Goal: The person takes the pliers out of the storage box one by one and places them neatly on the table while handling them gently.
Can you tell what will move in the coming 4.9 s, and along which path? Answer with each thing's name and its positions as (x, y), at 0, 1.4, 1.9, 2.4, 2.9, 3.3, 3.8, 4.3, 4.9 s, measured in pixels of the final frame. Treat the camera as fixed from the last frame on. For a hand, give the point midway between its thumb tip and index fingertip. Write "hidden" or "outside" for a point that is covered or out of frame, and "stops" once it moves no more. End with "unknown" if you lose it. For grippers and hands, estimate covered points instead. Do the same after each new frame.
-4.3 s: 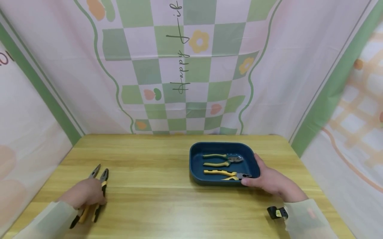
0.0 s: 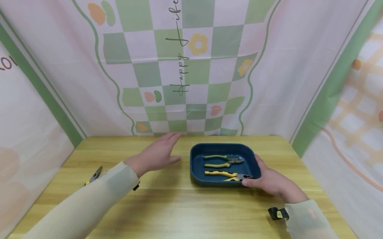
left hand: (190, 146) (250, 164) (247, 172) (246, 176) (238, 177) (236, 176) (234, 176) (233, 176) (230, 175)

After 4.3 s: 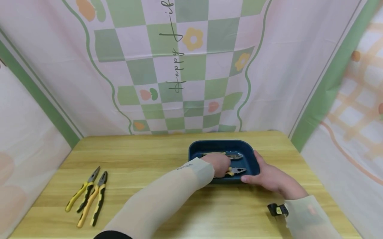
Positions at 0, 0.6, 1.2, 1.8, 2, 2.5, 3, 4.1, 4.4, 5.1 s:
yellow-and-black combination pliers: (227, 172) (225, 172) (224, 172) (225, 163) (223, 160) (213, 150) (194, 146) (159, 164) (155, 167) (141, 182)
left hand: (232, 172) (229, 172) (228, 171) (229, 167) (228, 165) (220, 154) (201, 150) (169, 167) (165, 170) (152, 185)

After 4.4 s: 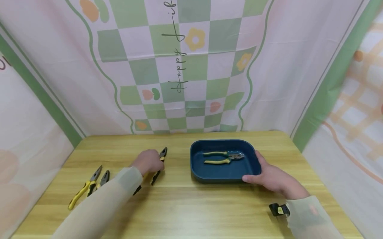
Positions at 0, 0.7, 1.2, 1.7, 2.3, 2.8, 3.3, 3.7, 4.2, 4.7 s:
yellow-and-black combination pliers: (157, 166) (142, 182) (130, 191) (124, 193) (118, 193) stops
left hand: (167, 169) (154, 184) (145, 193) (137, 195) (132, 195) stops

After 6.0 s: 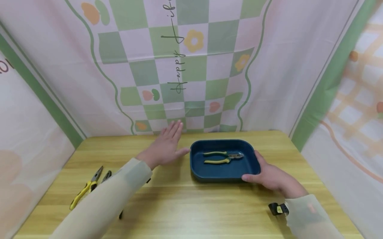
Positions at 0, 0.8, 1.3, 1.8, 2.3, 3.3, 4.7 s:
left hand: (194, 136) (224, 143) (229, 146) (232, 155) (228, 162) (228, 161) (226, 167)

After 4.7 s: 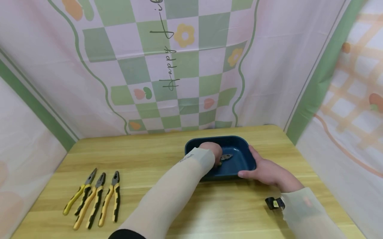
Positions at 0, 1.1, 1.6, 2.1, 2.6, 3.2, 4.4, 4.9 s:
green-and-yellow pliers: (218, 160) (217, 153) (208, 148) (195, 138) (180, 136) (160, 154) (152, 174) (152, 180)
left hand: (222, 163) (220, 159) (216, 151) (204, 141) (190, 141) (172, 157) (167, 166) (168, 167)

